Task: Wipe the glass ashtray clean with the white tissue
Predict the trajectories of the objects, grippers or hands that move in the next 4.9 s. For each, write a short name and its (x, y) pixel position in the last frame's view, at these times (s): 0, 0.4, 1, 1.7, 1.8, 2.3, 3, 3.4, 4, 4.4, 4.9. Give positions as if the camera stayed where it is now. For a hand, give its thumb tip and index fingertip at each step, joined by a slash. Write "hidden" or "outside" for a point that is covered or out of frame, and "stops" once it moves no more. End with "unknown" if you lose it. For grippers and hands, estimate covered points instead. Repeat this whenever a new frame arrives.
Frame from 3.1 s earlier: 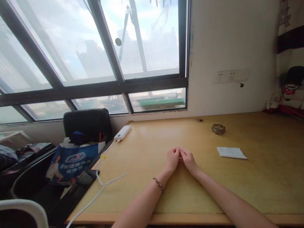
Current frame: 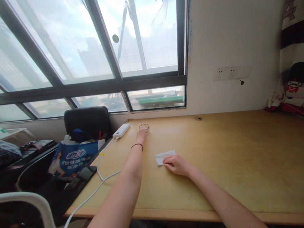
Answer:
white tissue: (164, 158) (164, 158) (166, 159) (149, 158) (141, 155) (136, 155) stops
left hand: (146, 131)/(146, 130) (146, 133)/(145, 132) (168, 142)/(169, 142) (153, 165)/(158, 158) (146, 162)/(150, 156) (149, 158)/(153, 153) (182, 146)/(187, 151) (182, 146)/(186, 151) (183, 146)/(185, 153) (184, 147)/(183, 154) (184, 147)/(183, 154)
right hand: (166, 166)/(163, 168) (166, 166)/(163, 168) (170, 156)/(167, 161) (191, 139)/(187, 145) (191, 139)/(186, 146) (191, 140)/(186, 147) (182, 146)/(180, 157) (179, 148)/(175, 155) (180, 149)/(176, 153) (180, 148)/(177, 155) (181, 148)/(179, 156)

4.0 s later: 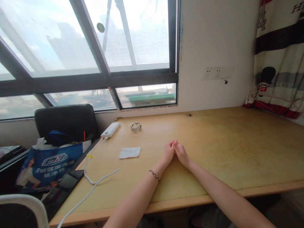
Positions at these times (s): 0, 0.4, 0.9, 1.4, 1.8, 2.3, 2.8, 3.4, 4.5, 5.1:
white tissue: (130, 153) (130, 153) (130, 153) (130, 153) (130, 153) (130, 153) (130, 153) (143, 142) (183, 138) (178, 141)
left hand: (177, 141)/(178, 147) (177, 142)/(176, 149) (178, 142)/(177, 149) (177, 142)/(179, 148) (177, 142)/(178, 148) (176, 141)/(174, 144) (162, 139)/(153, 135) (165, 140)/(159, 135) (173, 146)/(173, 144) (173, 142)/(172, 141)
right hand: (174, 143)/(170, 148) (174, 143)/(171, 150) (175, 143)/(173, 150) (175, 142)/(173, 150) (176, 142)/(172, 149) (181, 137)/(176, 147) (189, 133)/(182, 141) (190, 133)/(183, 140) (179, 143)/(181, 142) (183, 136)/(183, 136)

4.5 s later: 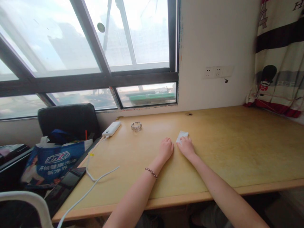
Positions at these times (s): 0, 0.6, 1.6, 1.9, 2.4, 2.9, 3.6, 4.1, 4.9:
glass ashtray: (136, 127) (136, 127) (136, 127) (136, 127) (136, 127) (136, 127) (136, 127) (137, 126) (177, 136)
white tissue: (182, 136) (177, 140) (172, 140) (171, 139) (174, 140) (176, 143) (177, 143) (176, 143) (183, 145)
left hand: (173, 144)/(173, 143) (173, 141)/(172, 140) (168, 137)/(169, 135) (170, 139)/(170, 136) (173, 143)/(174, 138) (176, 141)/(176, 138) (160, 136)/(161, 134) (139, 130)/(138, 128) (178, 144)/(171, 133)
right hand: (179, 142)/(180, 141) (183, 134)/(182, 135) (181, 136)/(181, 136) (179, 137)/(180, 137) (177, 140)/(178, 137) (176, 139)/(179, 137) (180, 138)/(180, 141) (178, 138)/(178, 142) (181, 136)/(179, 135)

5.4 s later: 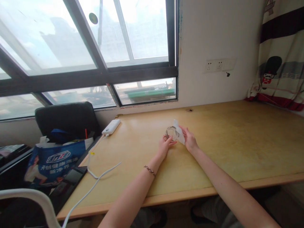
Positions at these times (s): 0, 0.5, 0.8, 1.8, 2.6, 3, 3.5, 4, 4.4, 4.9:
glass ashtray: (172, 134) (174, 136) (176, 136) (175, 140) (177, 134) (176, 137) (177, 135) (175, 137) (178, 135) (177, 135)
white tissue: (180, 134) (177, 139) (179, 140) (176, 145) (178, 140) (176, 143) stops
left hand: (173, 136)/(170, 136) (177, 142)/(172, 138) (178, 141)/(174, 139) (172, 137)/(173, 139) (176, 138)/(178, 136) (167, 134)/(175, 136) (178, 140)/(178, 136) (167, 134)/(176, 137) (172, 135)/(178, 136) (178, 141)/(178, 135)
right hand: (186, 127)/(179, 126) (176, 137)/(175, 135) (180, 134)/(179, 139) (175, 138)/(175, 141) (180, 133)/(180, 139) (177, 136)/(176, 137) (176, 137)/(175, 139) (177, 136)/(176, 136) (180, 132)/(178, 139) (178, 136)/(177, 141)

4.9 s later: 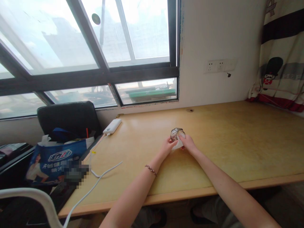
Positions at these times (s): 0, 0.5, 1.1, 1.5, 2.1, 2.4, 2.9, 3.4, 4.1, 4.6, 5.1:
glass ashtray: (178, 135) (177, 136) (178, 135) (177, 137) (177, 136) (183, 130) (177, 133) (185, 134) (180, 136) stops
white tissue: (178, 142) (176, 143) (178, 143) (179, 144) (178, 146) (178, 137) (175, 138) (169, 136) (175, 134) (172, 136) (173, 136)
left hand: (179, 141)/(179, 135) (170, 134)/(177, 137) (177, 137)/(180, 136) (174, 137)/(177, 143) (168, 134)/(176, 140) (178, 141)/(179, 142) (176, 138)/(177, 146) (169, 137)/(169, 141) (177, 143)/(181, 139) (182, 142)/(180, 142) (182, 142)/(183, 143)
right hand: (178, 135)/(178, 141) (180, 136)/(180, 137) (179, 136)/(179, 140) (179, 136)/(180, 138) (179, 136)/(178, 139) (183, 137)/(184, 132) (179, 135)/(179, 134) (185, 131)/(186, 133) (181, 132)/(181, 134) stops

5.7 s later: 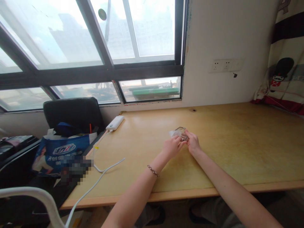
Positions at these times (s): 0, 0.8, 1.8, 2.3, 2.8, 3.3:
glass ashtray: (181, 134) (177, 133) (181, 140) (186, 143) (187, 139) (187, 135)
white tissue: (175, 134) (175, 135) (175, 130) (184, 135) (175, 131) (175, 130)
left hand: (185, 142)/(183, 142) (168, 128)/(178, 131) (174, 135)/(180, 132) (186, 148)/(192, 142) (182, 143)/(185, 132) (179, 139)/(183, 131)
right hand: (186, 130)/(183, 132) (181, 135)/(180, 126) (185, 133)/(178, 135) (183, 135)/(179, 136) unknown

